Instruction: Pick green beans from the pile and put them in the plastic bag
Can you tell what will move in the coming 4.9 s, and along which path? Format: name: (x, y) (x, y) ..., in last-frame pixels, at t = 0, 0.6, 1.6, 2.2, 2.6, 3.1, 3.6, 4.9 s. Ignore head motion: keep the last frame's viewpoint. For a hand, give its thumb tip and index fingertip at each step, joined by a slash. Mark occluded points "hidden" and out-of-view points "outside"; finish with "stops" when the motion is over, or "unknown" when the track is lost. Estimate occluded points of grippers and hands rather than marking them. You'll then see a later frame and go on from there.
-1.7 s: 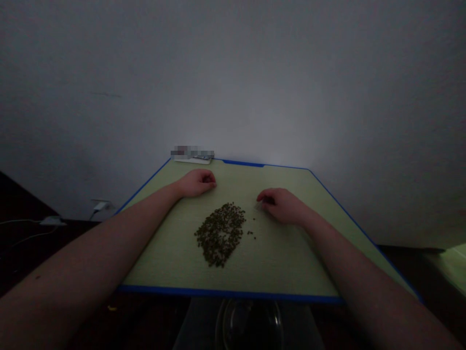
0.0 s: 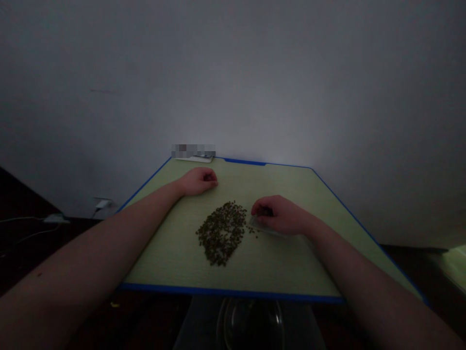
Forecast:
small clear plastic scraper: (262, 224) (261, 224) (261, 222) (258, 221) (277, 212) (264, 216) (257, 220) (267, 217)
left hand: (217, 185)/(214, 185) (218, 185)/(214, 185) (217, 184)/(214, 185) (217, 184)/(214, 185) (217, 185)/(214, 185) (216, 177)/(212, 178) (216, 177)/(212, 179) (203, 169)/(194, 173)
right hand: (262, 221)/(253, 218) (261, 221)/(253, 218) (264, 219)/(256, 216) (260, 215)/(251, 213) (277, 209)/(272, 207) (265, 212)/(257, 209) (259, 218)/(249, 215) (269, 213)/(264, 211)

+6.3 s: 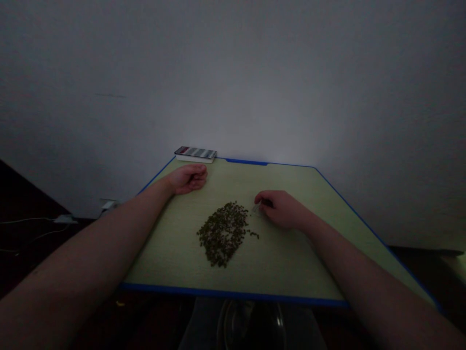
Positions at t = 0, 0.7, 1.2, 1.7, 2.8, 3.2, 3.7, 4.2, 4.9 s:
small clear plastic scraper: (261, 211) (261, 219) (263, 221) (263, 219) (270, 210) (277, 210) (268, 211) (266, 204) (258, 210)
right hand: (264, 206)/(255, 205) (260, 213)/(253, 212) (262, 213)/(255, 210) (262, 212)/(255, 210) (270, 202)/(267, 201) (276, 203)/(272, 201) (267, 205)/(263, 203) (269, 197)/(262, 196) (257, 205)/(250, 205)

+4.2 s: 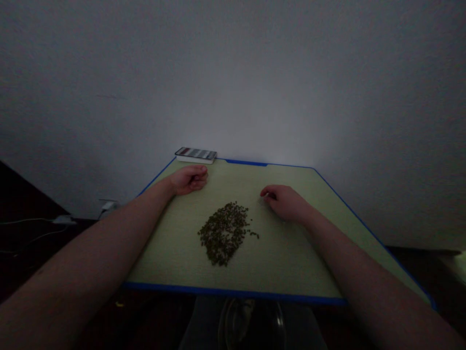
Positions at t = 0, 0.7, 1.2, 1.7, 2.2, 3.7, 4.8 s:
small clear plastic scraper: (266, 204) (258, 211) (258, 215) (256, 217) (256, 222) (258, 223) (265, 231)
right hand: (268, 198)/(261, 197) (257, 206)/(250, 206) (258, 210)/(250, 211) (256, 212)/(247, 212) (256, 215)/(247, 215) (256, 216)/(247, 217) (263, 224)/(254, 225)

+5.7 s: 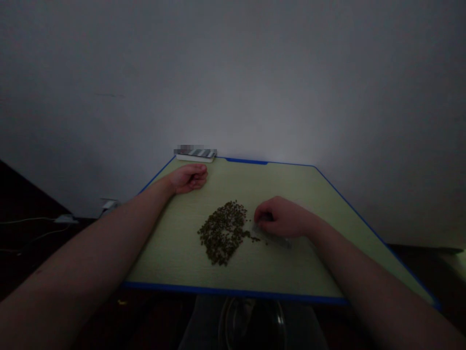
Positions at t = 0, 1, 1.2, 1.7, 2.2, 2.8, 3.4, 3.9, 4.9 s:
small clear plastic scraper: (267, 233) (257, 216) (254, 217) (262, 225) (261, 221) (257, 228) (261, 236) stops
right hand: (266, 225)/(258, 227) (256, 211)/(248, 212) (255, 212)/(245, 213) (262, 218)/(252, 220) (260, 214)/(253, 216) (257, 220)/(248, 222) (260, 228)/(252, 230) (262, 224)/(252, 226) (260, 227)/(250, 230)

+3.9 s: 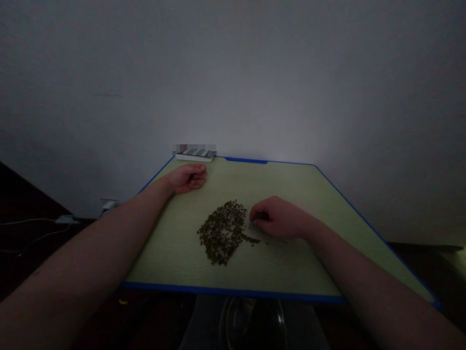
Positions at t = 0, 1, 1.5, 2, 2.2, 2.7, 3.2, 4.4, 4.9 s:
small clear plastic scraper: (261, 232) (261, 236) (261, 233) (273, 216) (266, 223) (258, 225) (256, 232) (259, 233) (254, 231)
right hand: (262, 223)/(252, 225) (260, 227)/(250, 230) (261, 221)/(254, 224) (271, 209)/(265, 210) (265, 216)/(257, 217) (256, 218)/(247, 219) (255, 223)/(245, 226) (259, 225)/(248, 227) (251, 225)/(241, 228)

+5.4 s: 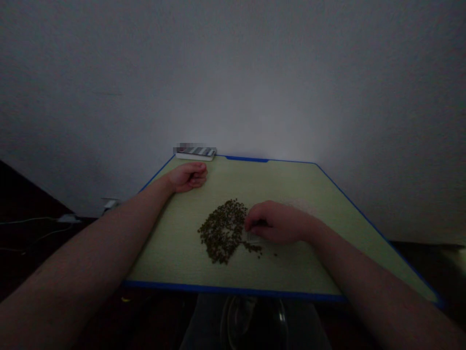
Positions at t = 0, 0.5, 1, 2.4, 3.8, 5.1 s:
small clear plastic scraper: (256, 239) (255, 239) (255, 242) (275, 256) (247, 278) (264, 207)
small cluster of green beans: (253, 248) (253, 248) (253, 249) (258, 265) hidden hidden
right hand: (255, 231)/(246, 235) (254, 232)/(245, 235) (253, 235)/(244, 238) (272, 244)/(266, 248) (249, 269)/(235, 278) (264, 204)/(259, 199)

